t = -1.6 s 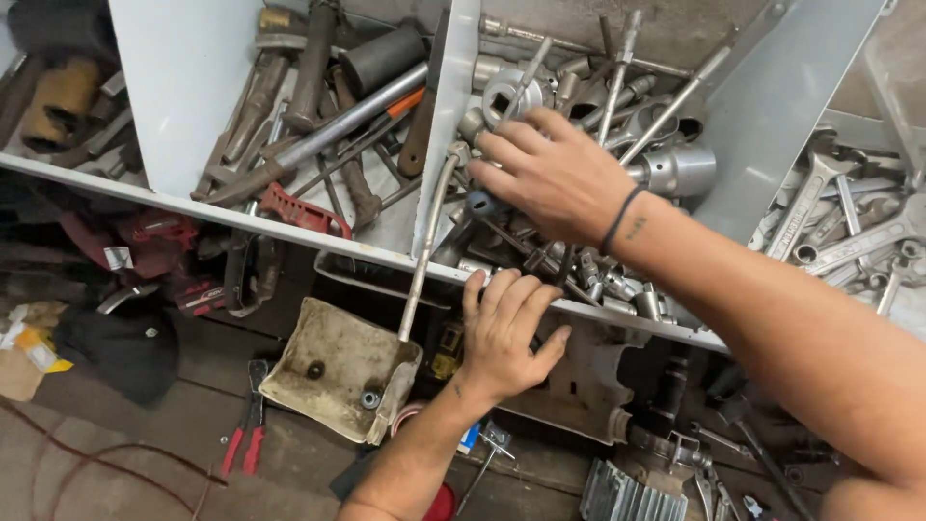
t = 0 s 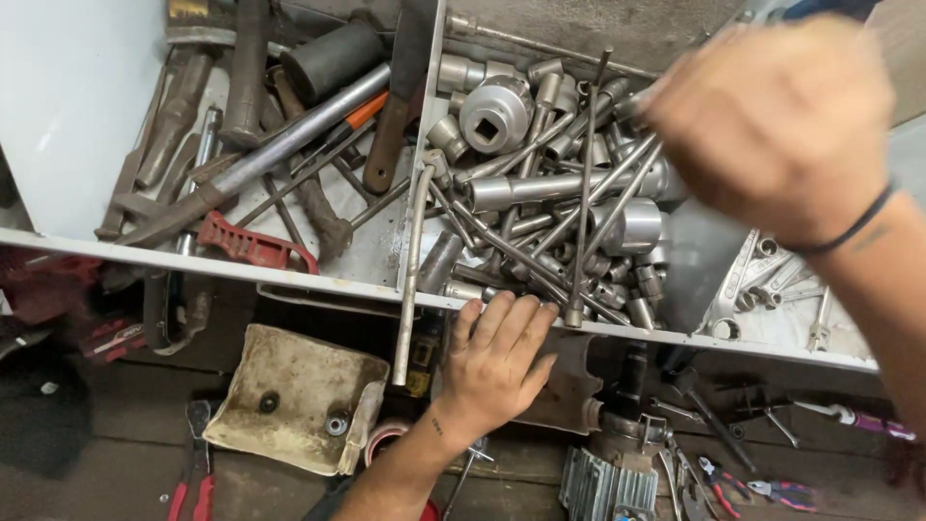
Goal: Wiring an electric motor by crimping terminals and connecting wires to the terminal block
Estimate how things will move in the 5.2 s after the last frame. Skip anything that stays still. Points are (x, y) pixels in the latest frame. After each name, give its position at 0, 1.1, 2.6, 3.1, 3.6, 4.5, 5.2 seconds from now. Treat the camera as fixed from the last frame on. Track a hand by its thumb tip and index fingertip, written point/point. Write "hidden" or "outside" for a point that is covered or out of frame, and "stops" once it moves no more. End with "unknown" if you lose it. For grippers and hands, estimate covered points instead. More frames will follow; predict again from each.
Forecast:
blue-handled ratchet: (810, 12) hidden (572, 74) (572, 74) hidden hidden hidden
long steel T-handle socket wrench: (593, 197) (547, 147) (576, 190) (576, 190) (576, 190) hidden hidden
left hand: (557, 355)/(551, 309) (559, 354)/(554, 309) (555, 349)/(546, 305) (552, 341)/(529, 303) (726, 179)/(732, 188) (610, 453)/(630, 465) outside
right hand: (665, 87)/(652, 114) (584, 143)/(556, 118) (772, 209)/(794, 183) (787, 350)/(808, 348) (795, 350)/(809, 358) (650, 406)/(677, 419) outside

